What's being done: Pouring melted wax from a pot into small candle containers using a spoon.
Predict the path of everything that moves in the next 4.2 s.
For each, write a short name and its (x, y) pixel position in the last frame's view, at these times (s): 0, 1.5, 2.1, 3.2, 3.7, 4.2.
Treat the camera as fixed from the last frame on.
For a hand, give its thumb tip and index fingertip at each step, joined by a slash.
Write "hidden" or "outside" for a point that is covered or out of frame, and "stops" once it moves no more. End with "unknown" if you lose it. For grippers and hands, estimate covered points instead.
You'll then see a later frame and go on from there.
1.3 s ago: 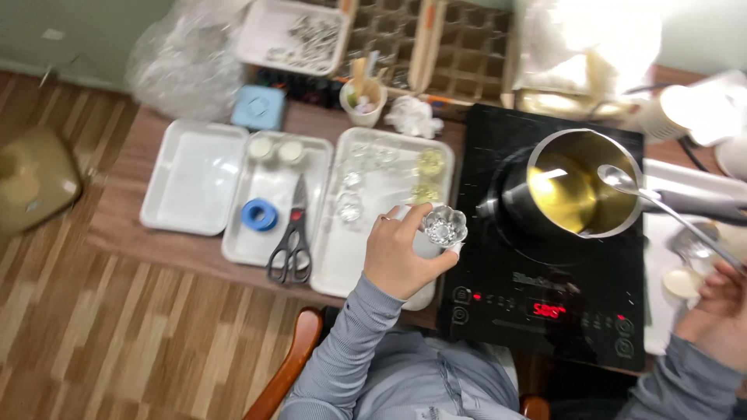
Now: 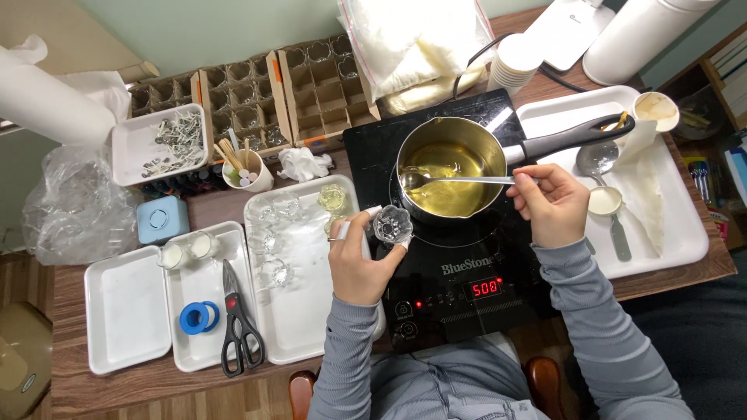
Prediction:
long-handled metal spoon: (469, 180) (470, 227) (496, 177) (490, 175) (473, 210) (471, 222)
right hand: (520, 176)/(518, 173) (533, 229)/(534, 225) (566, 177)/(563, 172) (557, 173)/(555, 169) (541, 198)/(537, 193) (536, 225)/(538, 221)

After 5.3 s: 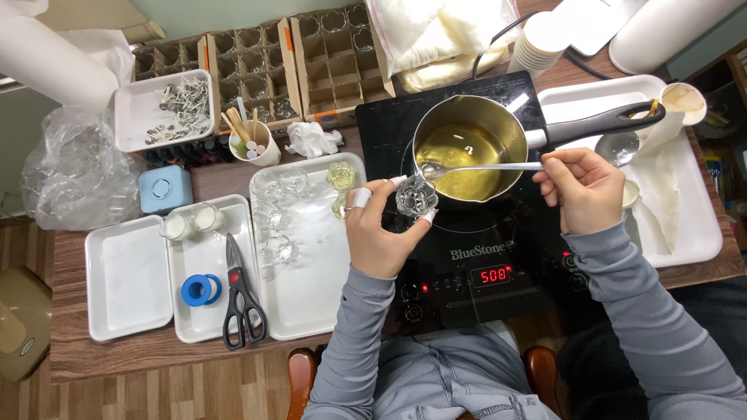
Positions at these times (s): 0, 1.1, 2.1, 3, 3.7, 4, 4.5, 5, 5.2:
long-handled metal spoon: (493, 167) (492, 196) (497, 169) (507, 163) (491, 208) (508, 168) (501, 169) (495, 167) (499, 161)
right hand: (551, 160)/(548, 157) (566, 197)/(568, 196) (542, 164)/(541, 160) (587, 156)/(584, 157) (563, 217)/(568, 211) (591, 159)/(587, 159) (546, 164)/(546, 161) (557, 163)/(554, 159) (569, 158)/(566, 155)

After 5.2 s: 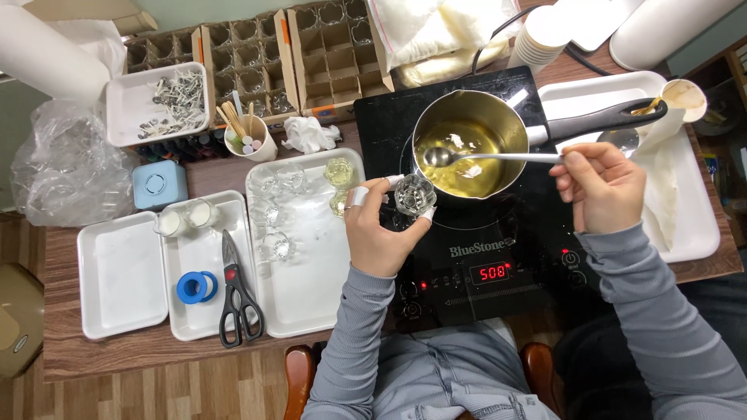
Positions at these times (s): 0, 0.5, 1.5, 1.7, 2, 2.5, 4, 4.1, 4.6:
long-handled metal spoon: (502, 156) (504, 172) (521, 152) (516, 160) (500, 167) (495, 165) (529, 155) (536, 137) (507, 156)
right hand: (573, 154)/(569, 151) (585, 163)/(582, 163) (596, 149)/(590, 152) (567, 157)/(565, 153) (548, 160)/(546, 156) (560, 162)/(557, 159) (620, 160)/(615, 164) (623, 146)/(617, 151) (559, 150)/(558, 146)

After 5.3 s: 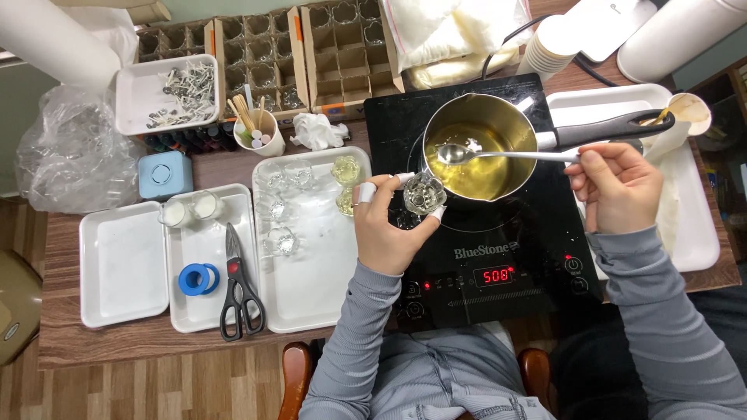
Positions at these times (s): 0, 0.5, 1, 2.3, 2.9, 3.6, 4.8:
long-handled metal spoon: (518, 154) (510, 186) (535, 154) (515, 149) (504, 199) (516, 156) (509, 170)
right hand: (590, 153)/(586, 150) (588, 178)/(585, 179) (618, 157)/(611, 162) (586, 156)/(591, 154) (578, 204)/(584, 206) (573, 157)/(577, 155) (594, 167)/(596, 168)

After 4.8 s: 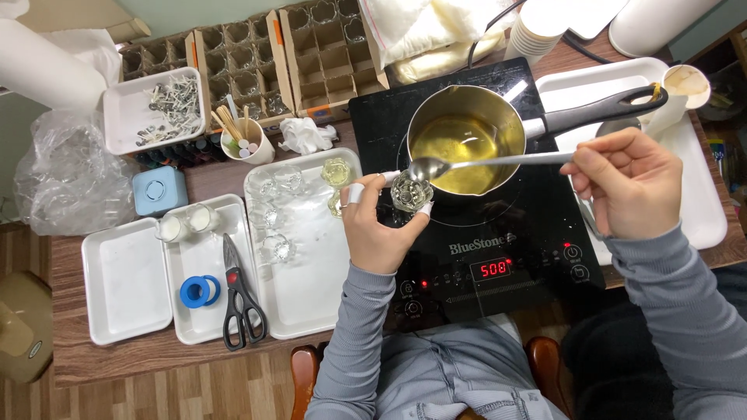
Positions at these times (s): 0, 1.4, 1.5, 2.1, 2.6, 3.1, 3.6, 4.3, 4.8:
long-handled metal spoon: (500, 161) (491, 147) (489, 147) (505, 144) (489, 191) (512, 144) (497, 152) (501, 145) (491, 186)
right hand: (585, 152)/(587, 153) (548, 139)/(552, 137) (550, 138)/(552, 137) (587, 140)/(590, 142) (563, 189)/(572, 191) (594, 142)/(597, 144) (547, 146)/(553, 145) (583, 141)/(587, 139) (571, 180)/(576, 181)

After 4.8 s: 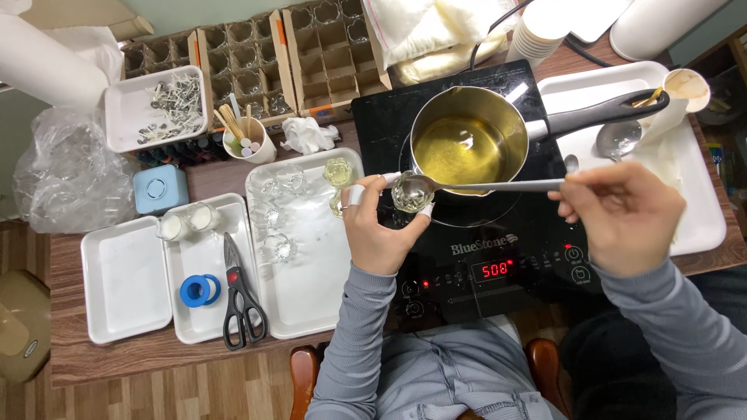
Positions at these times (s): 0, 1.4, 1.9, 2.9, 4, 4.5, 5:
long-handled metal spoon: (493, 187) (490, 158) (508, 144) (513, 168) (497, 144) (500, 157) (490, 197)
right hand: (572, 181)/(577, 183) (551, 151)/(554, 147) (589, 142)/(592, 144) (602, 161)/(607, 171) (565, 143)/(569, 141) (585, 148)/(588, 150) (567, 200)/(574, 195)

